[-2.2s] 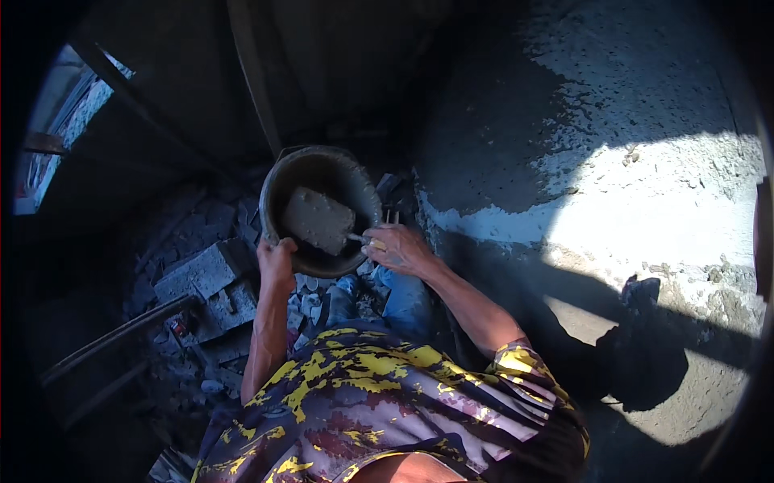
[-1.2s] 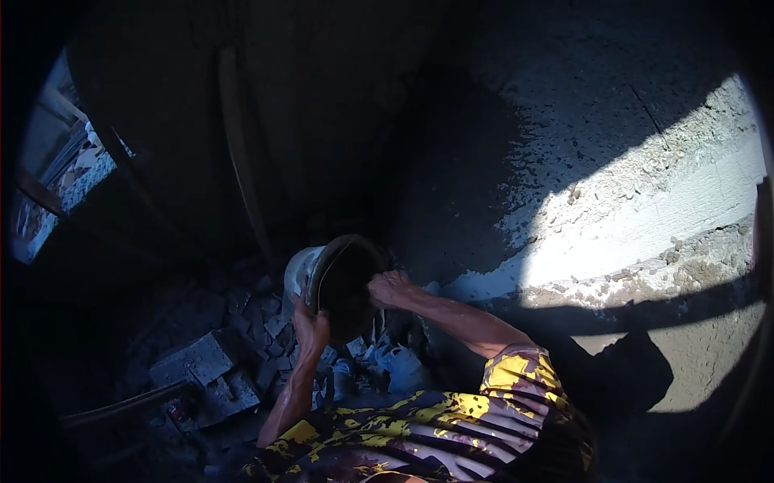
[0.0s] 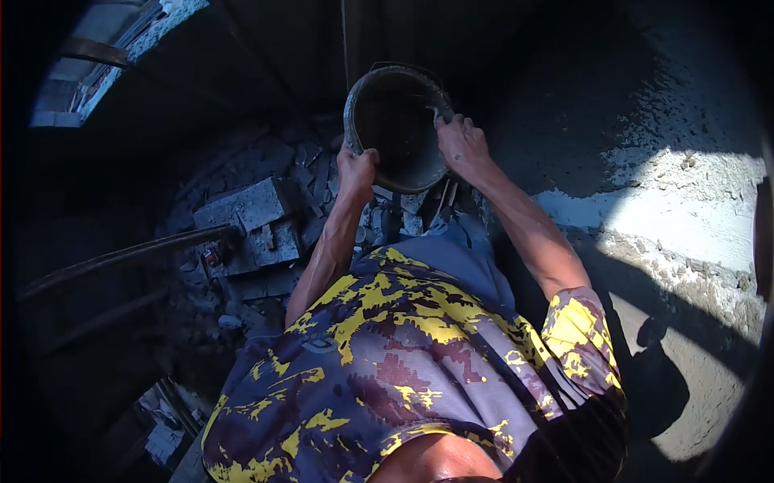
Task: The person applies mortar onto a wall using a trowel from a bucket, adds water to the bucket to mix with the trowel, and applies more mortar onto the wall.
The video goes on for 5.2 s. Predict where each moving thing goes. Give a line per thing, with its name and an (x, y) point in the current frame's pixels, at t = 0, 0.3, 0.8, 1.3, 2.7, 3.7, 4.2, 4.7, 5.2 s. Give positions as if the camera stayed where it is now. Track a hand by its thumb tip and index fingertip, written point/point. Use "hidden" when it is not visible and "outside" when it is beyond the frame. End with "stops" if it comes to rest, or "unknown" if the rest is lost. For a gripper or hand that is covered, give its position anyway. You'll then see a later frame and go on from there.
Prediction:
gray mortar bucket: (398, 128) (394, 131) (383, 124) (366, 136) (375, 121) (290, 169) (398, 125) (424, 131) (336, 147)
trowel with wooden handle: (423, 118) (409, 118) (377, 124) (357, 123) (398, 131) (465, 21) (490, 127) (435, 156) (353, 134)
left hand: (376, 156)/(371, 134) (371, 149)/(365, 131) (360, 151)/(357, 135) (340, 161)/(335, 146) (351, 153)/(340, 128) (278, 206)/(275, 195) (368, 147)/(361, 126) (388, 148)/(391, 123) (316, 187)/(308, 170)
right hand: (445, 139)/(447, 130) (428, 129)/(431, 124) (383, 157)/(385, 151) (374, 129)/(377, 118) (419, 138)/(419, 136) (500, 34)/(491, 43) (518, 171)/(523, 158) (447, 171)/(448, 170) (396, 163)/(397, 147)

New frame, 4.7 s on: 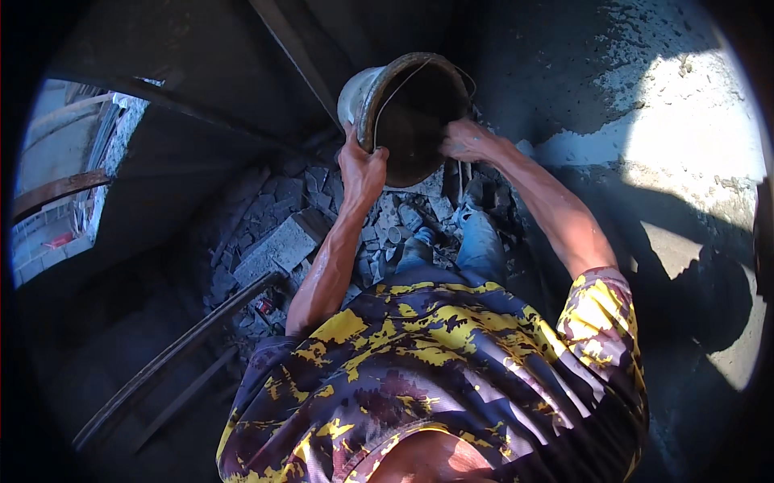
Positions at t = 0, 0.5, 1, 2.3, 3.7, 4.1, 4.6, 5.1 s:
gray mortar bucket: (405, 118) (330, 166) (310, 203) (367, 132) (442, 114) (422, 123) (295, 240) (335, 219)
trowel with wooden handle: (429, 135) (337, 151) hidden (373, 152) (457, 124) (409, 143) outside (562, 190)
left hand: (377, 150)/(370, 124) (327, 210)/(314, 197) (309, 234)/(308, 224) (343, 174)/(331, 152) (412, 147)/(395, 107) (386, 159)/(376, 131) (301, 266)/(299, 260) (332, 237)/(338, 233)
right hand: (446, 145)/(448, 143) (389, 163)/(385, 146) unknown

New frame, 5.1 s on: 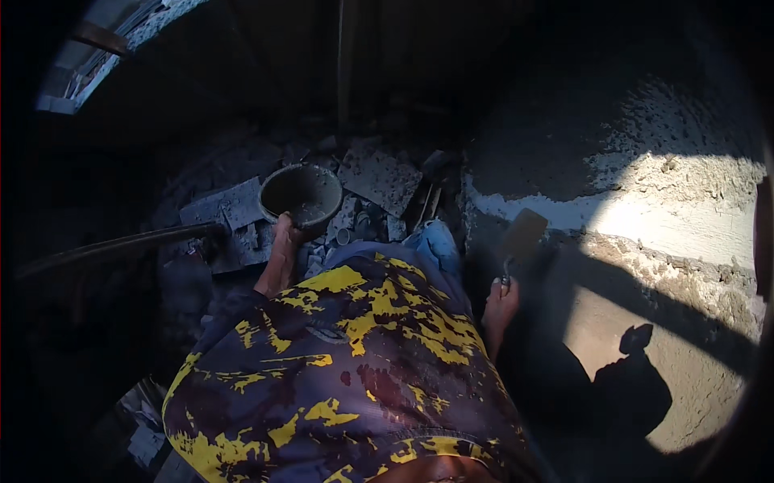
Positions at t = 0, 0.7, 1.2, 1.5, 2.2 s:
gray mortar bucket: (300, 198) (336, 326) (434, 405) (426, 367) (455, 293)
trowel with wooden handle: (520, 244) (467, 146) (314, 147) (323, 282) (325, 134)
left hand: (290, 213)/(297, 213) (346, 340)/(343, 342) (447, 410)/(448, 407) (412, 357)/(413, 355) (473, 265)/(477, 273)
right hand: (500, 282)/(505, 280) (475, 161)/(480, 165) (320, 161)/(323, 165) (345, 259)/(341, 256) (326, 192)/(329, 189)

